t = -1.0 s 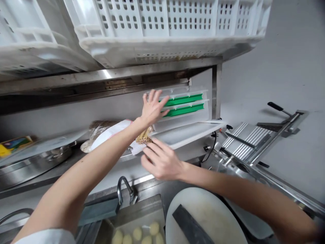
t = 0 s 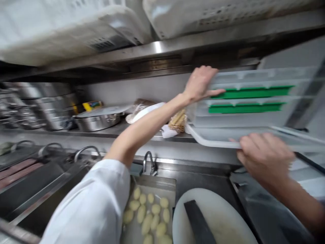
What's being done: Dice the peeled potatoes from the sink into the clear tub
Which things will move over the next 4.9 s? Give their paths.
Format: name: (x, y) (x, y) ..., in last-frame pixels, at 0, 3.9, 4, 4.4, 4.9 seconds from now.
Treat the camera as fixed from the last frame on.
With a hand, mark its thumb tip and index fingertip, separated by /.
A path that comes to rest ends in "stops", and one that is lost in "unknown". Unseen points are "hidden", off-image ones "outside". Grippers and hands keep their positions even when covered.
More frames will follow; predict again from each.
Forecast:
small clear plastic lid: (249, 138) (231, 133) (240, 130) (303, 198) outside
large clear lid with handle: (103, 112) hidden outside (275, 113) (247, 150)
stack of clear tubs with green clips: (246, 103) (236, 109) stops
right hand: (236, 139)/(246, 150) (290, 143)/(284, 143) (297, 136)/(288, 137) outside outside

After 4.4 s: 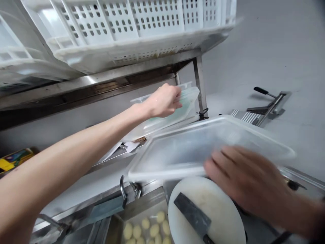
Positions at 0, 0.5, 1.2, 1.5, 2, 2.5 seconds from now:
small clear plastic lid: (208, 148) (225, 216) (196, 208) stops
large clear lid with handle: (170, 110) (174, 134) (175, 142) (183, 148) (184, 137) (176, 130)
stack of clear tubs with green clips: (170, 95) (170, 95) (170, 95) (170, 95) (169, 102) (168, 103)
left hand: (182, 107)/(175, 105) (212, 129)/(215, 125) (212, 139)/(214, 138) (201, 128)/(195, 128) (158, 107)/(159, 93) (156, 106)/(148, 86)
right hand: (216, 165)/(210, 169) outside (182, 184)/(181, 158) (185, 157)/(182, 144) (189, 141)/(187, 135) (184, 123)/(186, 127)

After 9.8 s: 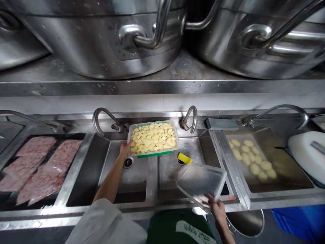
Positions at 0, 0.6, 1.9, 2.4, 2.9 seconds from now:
small clear plastic lid: (201, 184) (203, 190) (213, 196) (209, 193) (205, 192)
curved steel faucet spout: (192, 112) (192, 112) hidden (184, 106) (178, 107)
left hand: (132, 141)/(130, 142) (197, 137)/(199, 129) unknown
right hand: (208, 196)/(205, 195) (211, 205)/(209, 202) (217, 215)/(216, 211) (212, 212)/(212, 206) (209, 208)/(209, 203)

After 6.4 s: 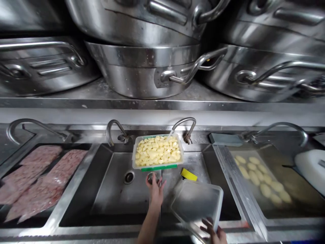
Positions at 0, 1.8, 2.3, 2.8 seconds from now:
round metal sink strainer: (151, 179) (151, 208) stops
left hand: (155, 175)/(150, 174) (148, 210)/(146, 201) unknown

